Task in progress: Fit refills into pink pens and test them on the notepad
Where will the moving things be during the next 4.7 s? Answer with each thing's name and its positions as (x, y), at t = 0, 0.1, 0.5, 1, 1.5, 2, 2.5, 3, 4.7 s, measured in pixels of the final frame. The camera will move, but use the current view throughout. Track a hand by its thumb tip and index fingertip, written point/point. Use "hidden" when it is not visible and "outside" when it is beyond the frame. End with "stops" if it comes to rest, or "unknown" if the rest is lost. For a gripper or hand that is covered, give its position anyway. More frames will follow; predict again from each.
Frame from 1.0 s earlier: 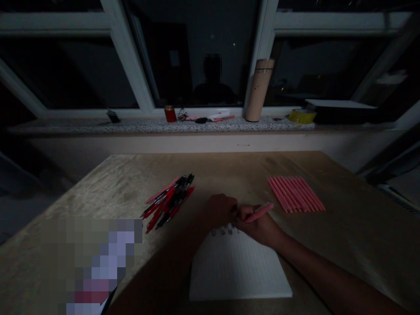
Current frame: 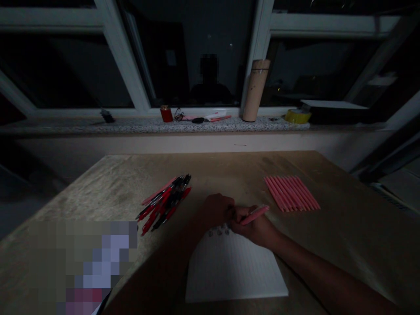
pink pen: (253, 215) (253, 215) (262, 203) (266, 196) (252, 194) (254, 191) (243, 201) (254, 186) (312, 194)
left hand: (234, 211)/(229, 213) (235, 211)/(230, 214) (236, 200)/(232, 207) (242, 208)/(238, 205) (238, 199)/(236, 198) (236, 198)/(236, 195) (228, 190)/(231, 184) (232, 195)/(232, 182) (232, 198)/(233, 187)
right hand: (232, 224)/(244, 228) (234, 227)/(246, 229) (235, 211)/(247, 216) (249, 193)/(254, 200) (273, 181)/(255, 192) (276, 180)/(261, 191) (245, 204)/(244, 200) (256, 191)/(255, 195) (287, 180)/(289, 184)

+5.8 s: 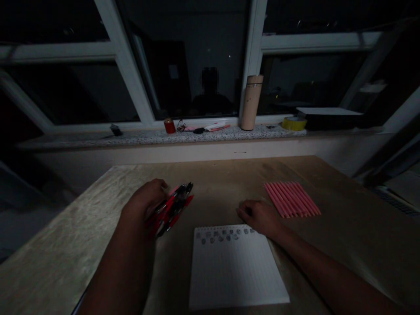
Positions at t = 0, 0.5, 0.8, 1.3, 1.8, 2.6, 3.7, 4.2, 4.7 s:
pink pen with clip: (164, 195) (174, 193) (182, 191) (202, 187) (254, 192) (267, 201) (260, 201) (236, 192) (236, 188)
right hand: (241, 210)/(244, 217) (242, 211)/(245, 217) (242, 211)/(245, 217) (243, 206)/(240, 198) (246, 199)/(244, 203) (279, 181)/(273, 207) (277, 181)/(272, 198) (256, 180)/(251, 188) (252, 179)/(249, 184)

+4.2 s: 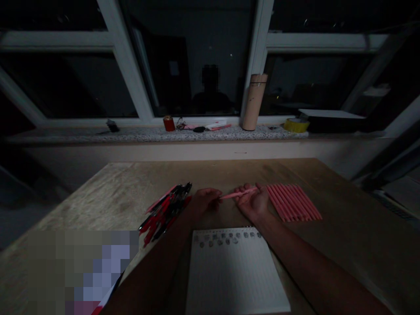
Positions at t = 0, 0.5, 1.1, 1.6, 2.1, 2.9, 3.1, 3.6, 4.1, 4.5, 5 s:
pink pen with clip: (239, 194) (238, 190) (235, 190) (235, 191) (235, 193) (232, 195) stops
left hand: (222, 192)/(222, 196) (221, 194)/(221, 195) (217, 190)/(218, 191) (216, 190)/(216, 196) (217, 191)/(214, 200) (216, 191)/(212, 200) (216, 191)/(212, 200) (213, 188)/(209, 200) (215, 189)/(211, 200) (215, 190)/(210, 201) (218, 191)/(213, 203)
right hand: (258, 182)/(253, 190) (254, 180)/(250, 186) (253, 176)/(245, 184) (238, 187)/(242, 192) (239, 188)/(240, 195) (235, 192)/(236, 195) (235, 192)/(236, 195) (233, 196)/(231, 195) (230, 199)/(224, 195) (231, 198)/(231, 197) (231, 198)/(232, 198)

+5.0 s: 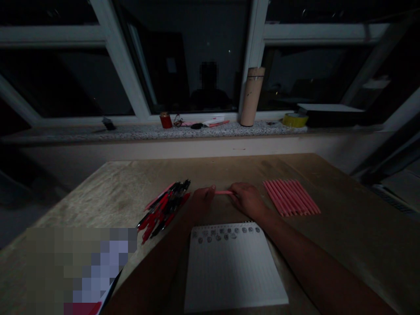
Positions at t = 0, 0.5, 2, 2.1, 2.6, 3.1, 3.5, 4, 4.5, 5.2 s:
pink pen front barrel: hidden hidden hidden hidden hidden hidden hidden (219, 181) (204, 170) (206, 177)
left hand: (215, 187)/(210, 200) (214, 186)/(209, 200) (213, 186)/(208, 199) (213, 186)/(208, 198) (212, 185)/(206, 199) (209, 184)/(205, 198) (215, 186)/(210, 195) (221, 184)/(219, 183) (205, 171)/(204, 171) (207, 190)/(205, 185)

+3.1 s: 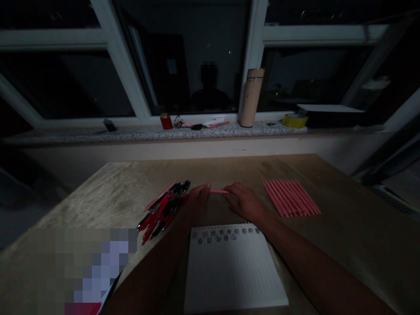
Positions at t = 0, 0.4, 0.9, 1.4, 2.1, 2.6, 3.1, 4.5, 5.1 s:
pink pen with clip: (226, 192) (225, 192) (227, 194) (231, 195) (232, 194) (231, 196) (234, 192) (235, 192) (230, 195)
pink pen front barrel: hidden hidden (218, 182) (204, 171) (206, 178) (207, 182) (204, 196) hidden hidden
white pen refill: hidden hidden (223, 191) (223, 187) (226, 186) (222, 189) (224, 185) (226, 183) (219, 188)
left hand: (209, 185)/(205, 199) (215, 187)/(210, 196) (220, 185)/(219, 184) (205, 172)/(204, 172) (206, 191)/(205, 186) (218, 181)/(218, 184) (206, 176)/(207, 179) (211, 189)/(211, 190) (213, 189)/(213, 186)

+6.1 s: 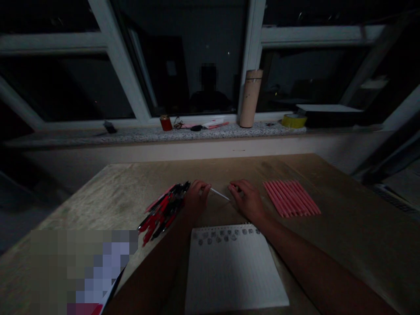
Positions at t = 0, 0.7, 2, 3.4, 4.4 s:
pink pen with clip: (236, 187) (235, 187) (223, 194) (234, 183) (227, 191)
left hand: (210, 186)/(209, 191) (214, 193)/(212, 195) (216, 193)/(216, 190) (214, 190)/(215, 190) (205, 190)/(210, 189)
right hand: (231, 188)/(229, 186) (231, 190)/(228, 187) (225, 198)/(222, 196) (231, 190)/(232, 179) (236, 192)/(229, 191)

